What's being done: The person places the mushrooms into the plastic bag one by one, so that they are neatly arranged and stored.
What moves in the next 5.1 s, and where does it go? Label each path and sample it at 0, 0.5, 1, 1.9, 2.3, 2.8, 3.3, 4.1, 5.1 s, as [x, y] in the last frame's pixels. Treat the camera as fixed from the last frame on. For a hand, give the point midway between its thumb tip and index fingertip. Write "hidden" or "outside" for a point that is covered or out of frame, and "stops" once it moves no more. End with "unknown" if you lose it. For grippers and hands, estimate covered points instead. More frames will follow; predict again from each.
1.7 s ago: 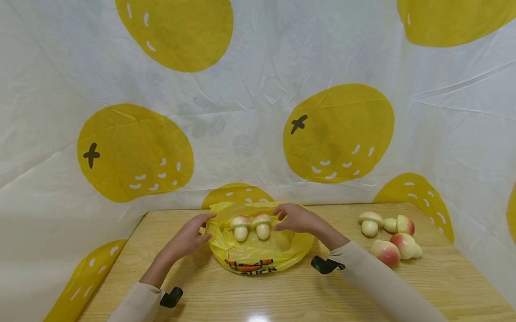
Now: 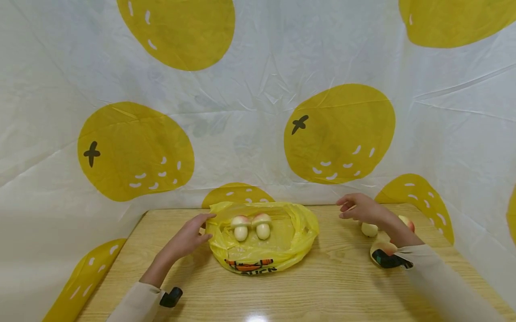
cream toy mushroom with pink cap: [370, 227] [370, 227] [371, 224] [362, 225] [363, 225] [359, 224] [350, 223] [332, 207] [308, 204]
right hand: [344, 212] [363, 211] [369, 213] [371, 219] [371, 220] [363, 221] [353, 219] [333, 202] [309, 201]

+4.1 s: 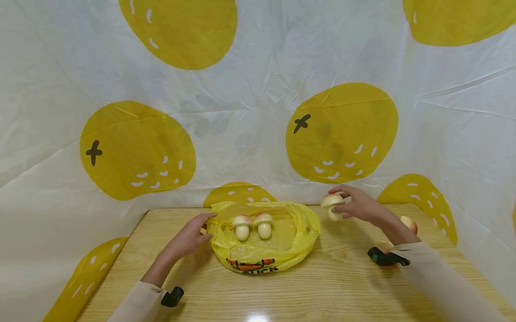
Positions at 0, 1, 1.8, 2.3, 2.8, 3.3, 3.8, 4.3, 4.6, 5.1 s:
cream toy mushroom with pink cap: [334, 207] [310, 203] [290, 210] [285, 214] [284, 218] [284, 221] stops
right hand: [335, 201] [311, 200] [292, 207] [287, 212] [287, 216] [286, 219] [289, 220] [292, 214] [300, 212] [316, 214]

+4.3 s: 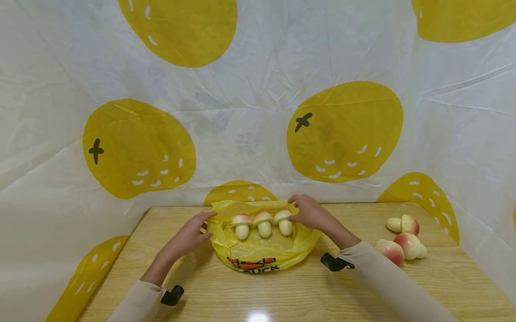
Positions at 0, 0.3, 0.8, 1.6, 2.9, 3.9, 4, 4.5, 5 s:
cream toy mushroom with pink cap: [390, 252] [390, 252] [390, 252] [390, 252] [379, 255] [373, 259] [372, 258] [369, 253] [364, 247]
right hand: [293, 213] [301, 211] [317, 213] [351, 231] [380, 244] [375, 258] [373, 258] [368, 249] [364, 241]

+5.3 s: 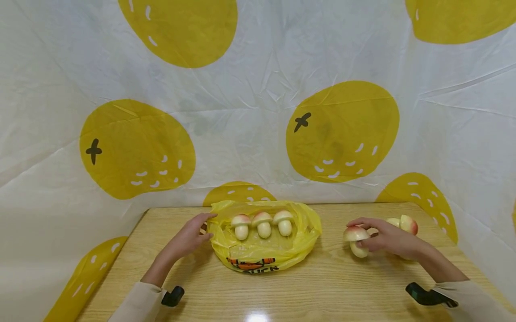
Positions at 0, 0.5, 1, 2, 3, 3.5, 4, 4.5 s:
cream toy mushroom with pink cap: [357, 241] [346, 232] [330, 219] [300, 212] [271, 219] [257, 226] [247, 231] [244, 239]
right hand: [359, 235] [347, 227] [333, 216] [303, 209] [272, 215] [257, 222] [248, 229] [244, 236]

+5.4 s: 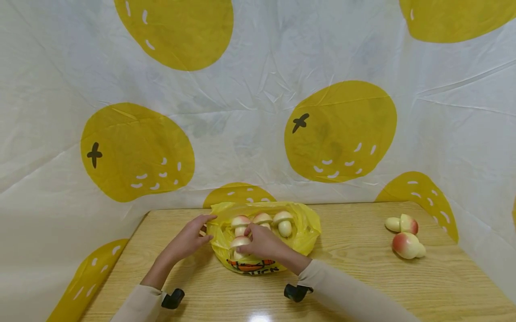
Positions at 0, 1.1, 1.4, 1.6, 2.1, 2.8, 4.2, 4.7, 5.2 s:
right hand: [245, 245] [260, 239] [269, 234] [278, 232] [304, 220] [339, 220] [399, 232] [411, 242] [407, 244]

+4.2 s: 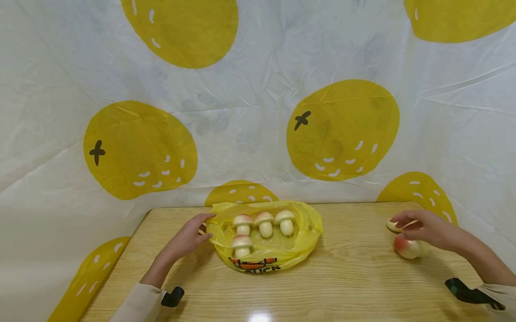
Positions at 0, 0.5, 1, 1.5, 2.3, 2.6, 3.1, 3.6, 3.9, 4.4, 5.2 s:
cream toy mushroom with pink cap: [410, 247] [409, 246] [406, 245] [394, 244] [383, 240] [383, 240] [382, 239] [376, 232] [370, 227] [358, 219] [328, 214]
right hand: [401, 231] [413, 242] [409, 243] [401, 239] [386, 236] [387, 236] [386, 237] [380, 227] [375, 222] [361, 217] [330, 212]

